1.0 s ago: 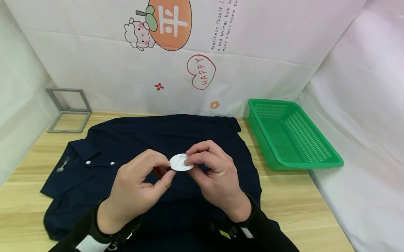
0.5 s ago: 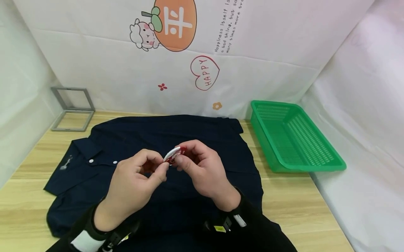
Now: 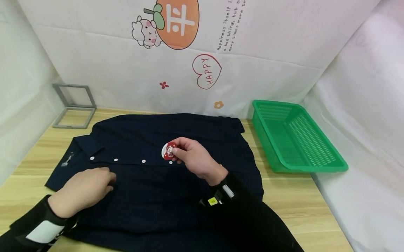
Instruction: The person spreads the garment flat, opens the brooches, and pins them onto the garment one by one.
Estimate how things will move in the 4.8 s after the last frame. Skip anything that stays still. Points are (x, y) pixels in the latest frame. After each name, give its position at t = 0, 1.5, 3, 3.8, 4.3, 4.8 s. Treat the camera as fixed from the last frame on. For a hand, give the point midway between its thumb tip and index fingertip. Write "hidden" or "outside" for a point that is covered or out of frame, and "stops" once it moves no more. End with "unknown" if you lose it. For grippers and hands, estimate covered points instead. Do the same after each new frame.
round red and white brooch: (170, 151) (121, 170) (114, 169) (111, 173) (112, 169) (113, 169)
navy button-up shirt: (165, 175) (165, 165) stops
left hand: (119, 189) (112, 178) (109, 173) (111, 170) (113, 171) (113, 174)
right hand: (173, 149) (126, 166) (121, 171) (115, 171) (118, 176) (118, 176)

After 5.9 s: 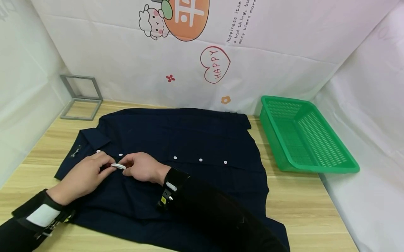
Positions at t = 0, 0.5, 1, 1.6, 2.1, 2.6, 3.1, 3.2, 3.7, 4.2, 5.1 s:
round red and white brooch: (119, 167) (110, 183) (109, 186) (112, 181) stops
navy button-up shirt: (172, 165) (170, 170) (170, 171) (173, 169) (168, 173) stops
left hand: (119, 168) (105, 172) (99, 181) (98, 182) (112, 183) (116, 192) (114, 211) (112, 210) (108, 222) (103, 210) (130, 126)
right hand: (124, 171) (118, 184) (115, 185) (136, 181) (186, 192) (221, 211) (258, 210) (261, 212) (263, 235) (261, 222) (240, 119)

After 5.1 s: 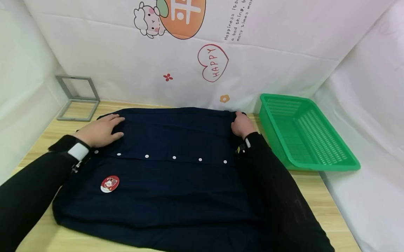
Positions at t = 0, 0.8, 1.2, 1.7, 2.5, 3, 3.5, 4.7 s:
left hand: (128, 127) (134, 122) (136, 125) (137, 126) (127, 118) (114, 115) (157, 129) (89, 218)

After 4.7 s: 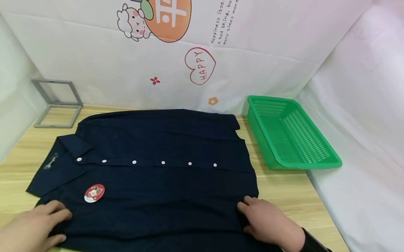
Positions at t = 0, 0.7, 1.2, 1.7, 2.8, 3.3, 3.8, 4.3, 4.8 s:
right hand: (246, 224) (258, 239) (258, 245) (259, 246) (259, 244) (258, 245) (252, 238) stops

